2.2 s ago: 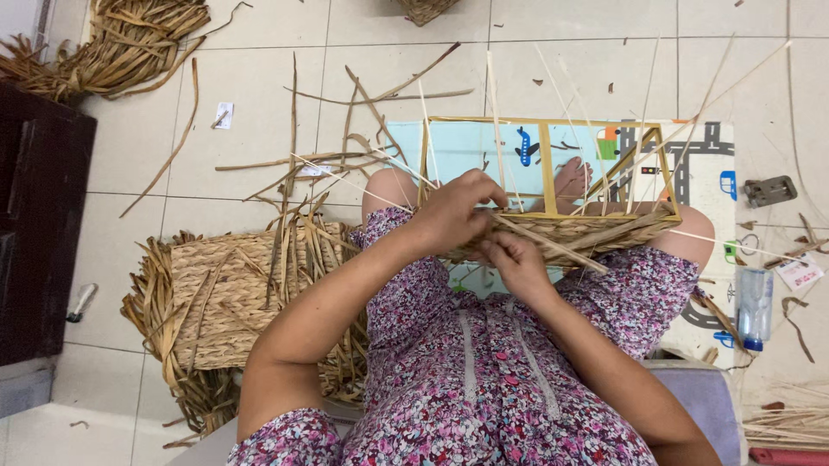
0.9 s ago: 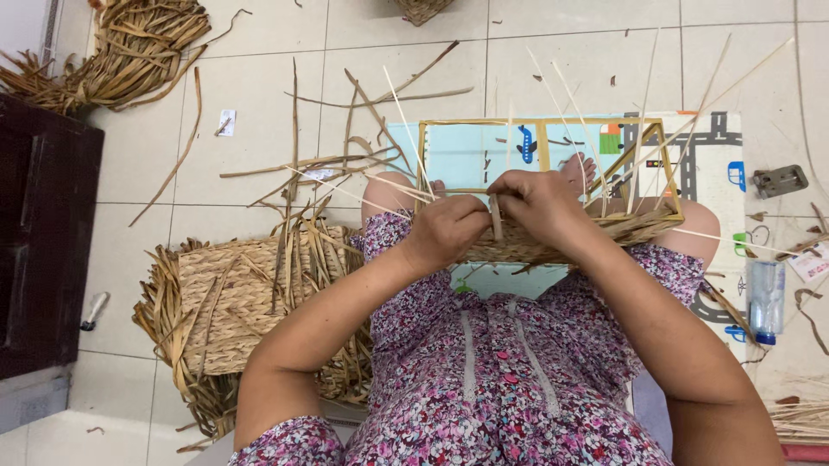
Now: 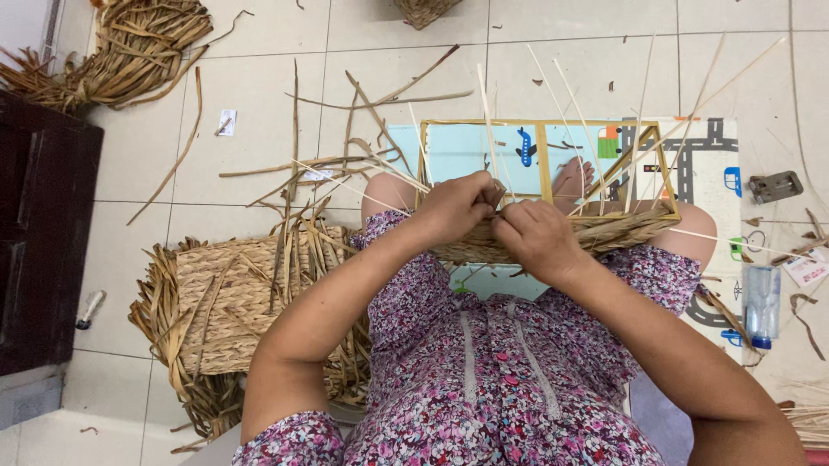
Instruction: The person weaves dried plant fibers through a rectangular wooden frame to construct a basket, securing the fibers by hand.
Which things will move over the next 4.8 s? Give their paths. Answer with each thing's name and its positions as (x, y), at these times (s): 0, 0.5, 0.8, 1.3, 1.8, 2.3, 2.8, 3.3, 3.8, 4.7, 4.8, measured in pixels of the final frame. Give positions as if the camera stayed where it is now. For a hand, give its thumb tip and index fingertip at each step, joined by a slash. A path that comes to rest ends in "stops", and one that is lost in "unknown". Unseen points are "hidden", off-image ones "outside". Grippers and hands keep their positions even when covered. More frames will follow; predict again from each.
dried plant fiber weaving strand: (497, 202) (498, 223) (493, 232) (521, 223) (522, 216) (518, 200) (516, 205) (503, 236) (485, 226) (508, 230) (521, 229)
left hand: (488, 208)/(489, 196) (493, 205)/(489, 194) (506, 204)/(506, 195) (496, 225)/(498, 217) (497, 218)/(503, 215) (497, 216)/(502, 209) (498, 210)/(503, 206) (502, 214)/(497, 207) (510, 197)/(514, 189) (483, 220)/(494, 207) (487, 220)/(496, 209)
right hand: (502, 237)/(499, 230) (488, 241)/(489, 251) (491, 249)/(495, 260) (542, 243)/(525, 246) (534, 211)/(520, 195) (521, 197)/(516, 173) (512, 233)/(515, 222) (498, 265)/(503, 260) (484, 235)/(475, 241) (521, 249)/(512, 257) (543, 241)/(535, 251)

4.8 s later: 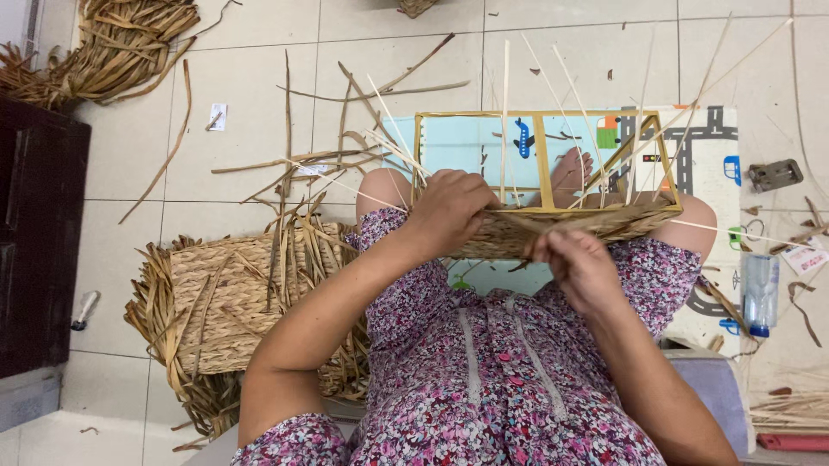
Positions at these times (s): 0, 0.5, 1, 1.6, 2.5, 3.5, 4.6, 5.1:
dried plant fiber weaving strand: (518, 224) (527, 196) (515, 214) (524, 206) (519, 197) (506, 225) (504, 235) (526, 203)
left hand: (484, 216)/(492, 205) (500, 213)/(502, 210) (498, 224)/(505, 216) (502, 216)/(510, 208) (502, 202)/(505, 193) (493, 211)/(497, 196) (497, 218)/(494, 214) (495, 212)/(496, 207)
right hand: (540, 236)/(532, 246) (539, 195)/(533, 178) (516, 195)/(519, 189) (531, 210)/(528, 189) (508, 215)/(515, 212) (516, 264)/(511, 275) (501, 194)/(500, 191) (541, 189)/(546, 189)

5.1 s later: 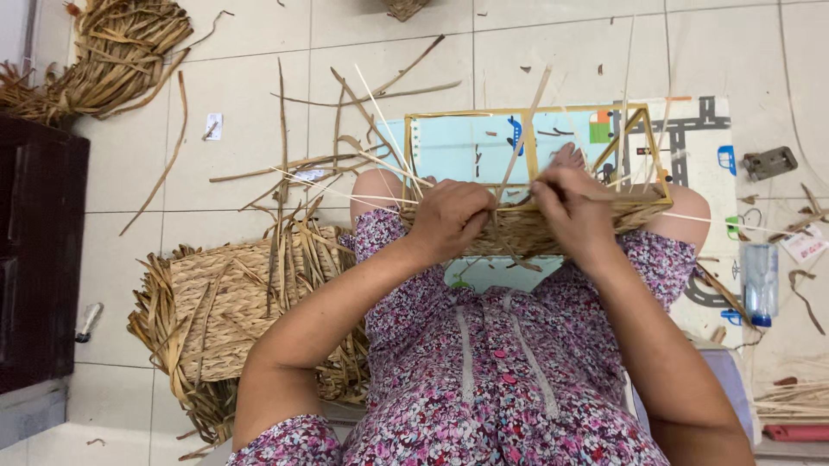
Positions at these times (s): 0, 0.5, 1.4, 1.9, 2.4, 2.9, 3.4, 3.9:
dried plant fiber weaving strand: (518, 202) (500, 207) (495, 196) (497, 200) (499, 191) (503, 189) (497, 228) (512, 223)
left hand: (488, 212)/(488, 207) (489, 205)/(489, 200) (487, 210)/(489, 206) (485, 211)/(488, 207) (491, 208)/(490, 203) (497, 198)/(494, 193) (497, 195)/(490, 182) (502, 202)/(502, 192)
right hand: (533, 187)/(538, 187) (508, 231)/(502, 222) (498, 184)/(495, 185) (501, 195)/(497, 190) (507, 182)/(507, 178) (504, 216)/(507, 210) (503, 266)/(500, 268) (526, 242)/(524, 247)

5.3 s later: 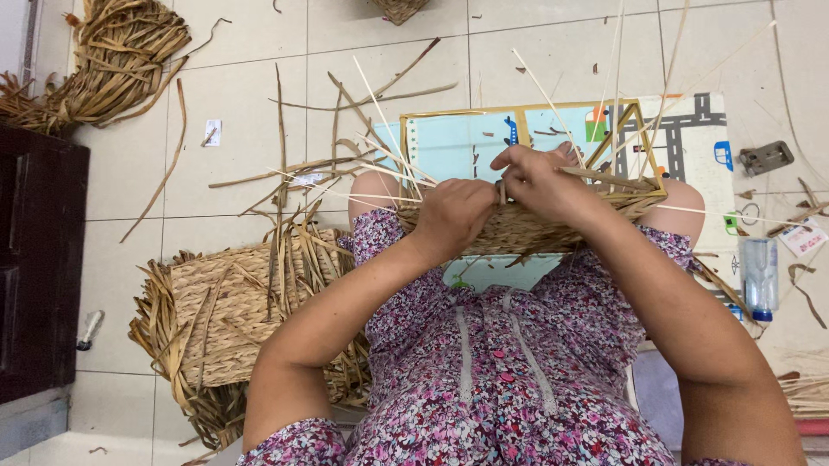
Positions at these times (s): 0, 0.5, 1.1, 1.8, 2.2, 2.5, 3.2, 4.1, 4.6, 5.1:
dried plant fiber weaving strand: (503, 192) (503, 193) (502, 217) (511, 195) (519, 187) (522, 185) (501, 189) (519, 199) (509, 204) (505, 230)
right hand: (504, 181)/(499, 168) (509, 220)/(503, 213) (500, 237)/(494, 250) (514, 177)/(518, 154) (524, 182)/(525, 182) (550, 191)/(548, 188) (503, 184)/(492, 175) (529, 191)/(534, 186) (515, 228)/(505, 216) (510, 269)/(513, 260)

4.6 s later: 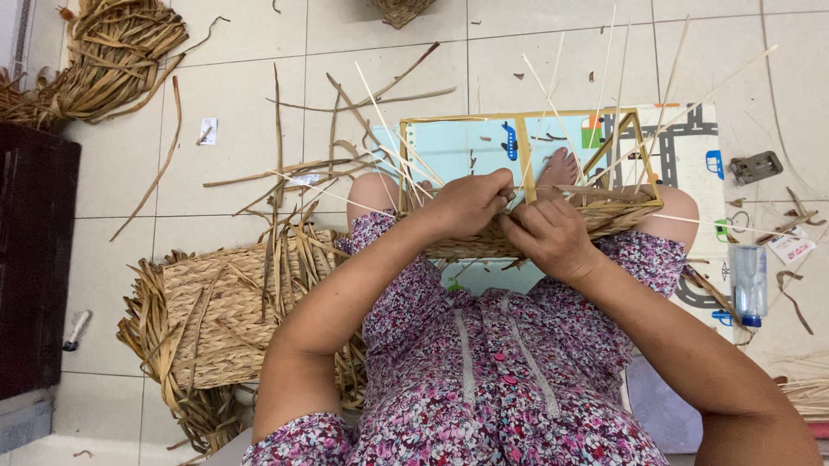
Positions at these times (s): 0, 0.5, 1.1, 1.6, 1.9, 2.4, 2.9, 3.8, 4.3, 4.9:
dried plant fiber weaving strand: (508, 205) (503, 230) (517, 218) (509, 221) (509, 215) (521, 186) (515, 192) (513, 200) (521, 208) (514, 205)
left hand: (503, 200)/(502, 192) (503, 199)/(496, 191) (495, 215)/(502, 203) (501, 214)/(502, 208) (500, 215)/(502, 209) (506, 198)/(507, 196) (503, 207)/(499, 205) (505, 210)/(505, 205) (507, 202)/(510, 199) (503, 205)/(501, 198)
right hand: (513, 229)/(504, 216) (507, 269)/(511, 260) (536, 230)/(522, 241) (508, 192)/(509, 183) (511, 195)/(515, 191) (510, 239)/(506, 226) (525, 189)/(517, 179) (522, 192)/(521, 182) (523, 223)/(521, 215) (519, 228)/(519, 219)

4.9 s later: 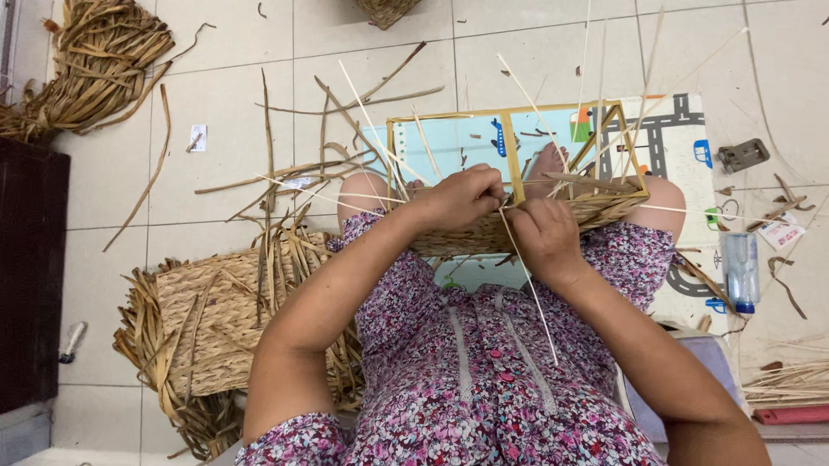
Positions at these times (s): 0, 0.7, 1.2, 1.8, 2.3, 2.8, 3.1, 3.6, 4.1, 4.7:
dried plant fiber weaving strand: (505, 205) (497, 222) (519, 193) (532, 184) (498, 227) (496, 215) (510, 187) (504, 188) (505, 190) (522, 183)
left hand: (494, 204)/(492, 198) (498, 205)/(496, 196) (489, 187)/(481, 155) (486, 182)/(490, 177) (493, 192)/(490, 189) (495, 192)/(489, 185) (498, 192)/(500, 182) (498, 198)/(494, 195) (498, 200)/(494, 194) (500, 190)/(497, 183)
right hand: (511, 227)/(510, 218) (496, 238)/(499, 239) (521, 207)/(509, 201) (533, 195)/(522, 185) (505, 232)/(510, 215) (502, 230)/(499, 223) (513, 189)/(512, 182) (515, 182)/(510, 174) (507, 192)/(505, 187) (529, 194)/(535, 185)

